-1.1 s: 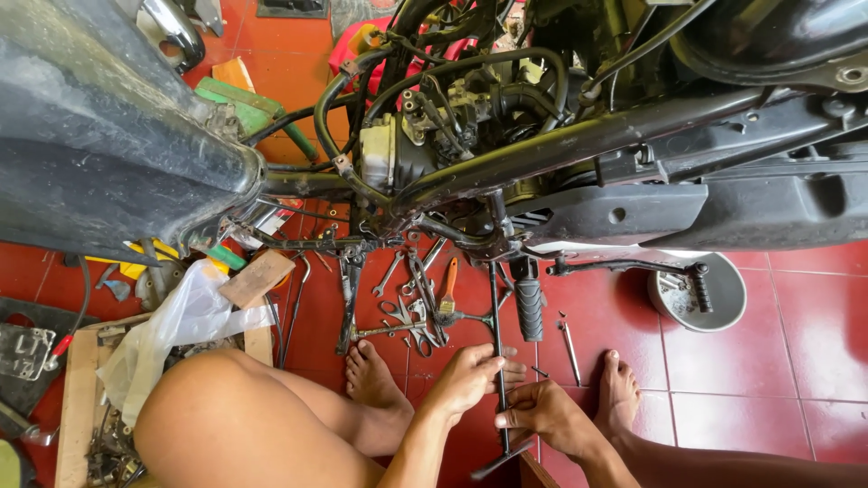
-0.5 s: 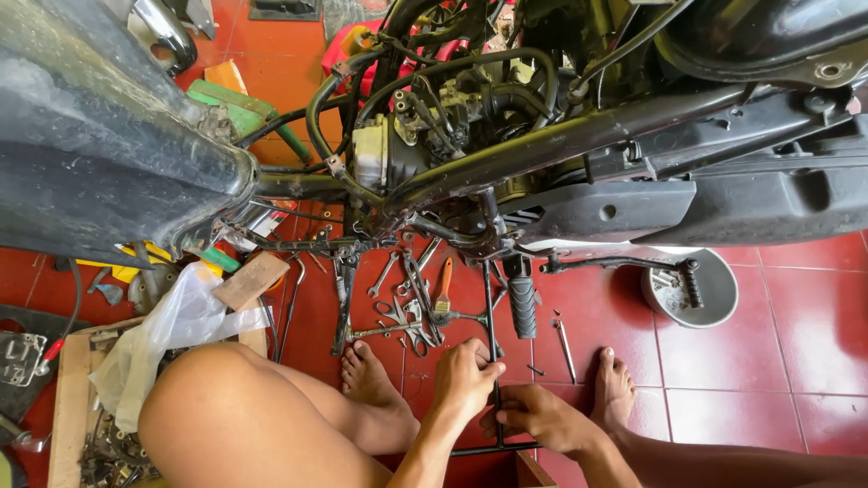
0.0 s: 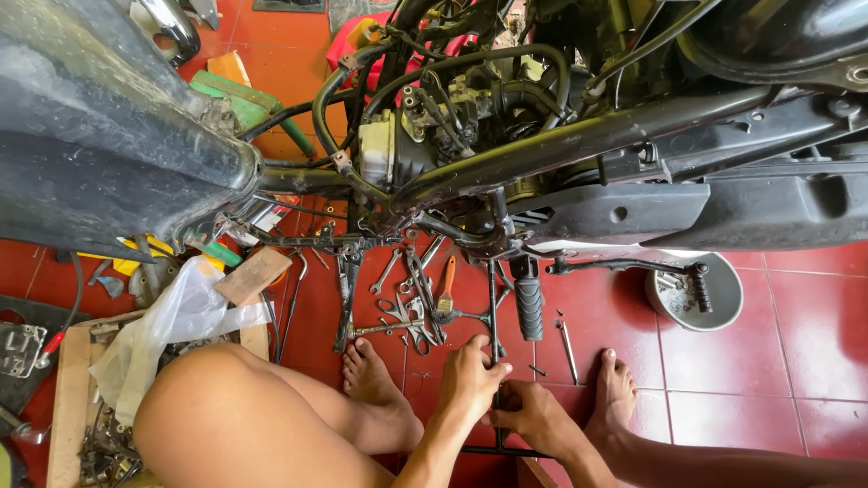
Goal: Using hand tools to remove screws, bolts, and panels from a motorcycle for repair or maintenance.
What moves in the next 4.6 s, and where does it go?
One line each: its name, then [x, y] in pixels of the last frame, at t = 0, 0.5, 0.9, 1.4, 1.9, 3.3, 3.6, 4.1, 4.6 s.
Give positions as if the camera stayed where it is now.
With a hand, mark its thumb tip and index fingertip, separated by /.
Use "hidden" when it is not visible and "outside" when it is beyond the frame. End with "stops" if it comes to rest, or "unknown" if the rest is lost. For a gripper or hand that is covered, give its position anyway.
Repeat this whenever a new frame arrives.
black T-handle socket wrench: [495, 363] [494, 362] [494, 362] [494, 363] [494, 361] [491, 362] [494, 363] [495, 366] [510, 373]
left hand: [509, 365]/[488, 342] [507, 361]/[494, 357] [499, 357]/[500, 355] [501, 353]/[500, 355] [502, 354]/[491, 340] [505, 347]/[501, 342] [510, 348]/[500, 343] [496, 308]/[486, 294] [491, 262]/[496, 260]
right hand: [486, 416]/[494, 415] [491, 415]/[498, 413] [489, 412]/[494, 412] [487, 408]/[485, 416] [493, 403]/[487, 407] [486, 395]/[476, 398] [490, 397]/[491, 393] [487, 385]/[488, 399] [509, 397]/[507, 408]

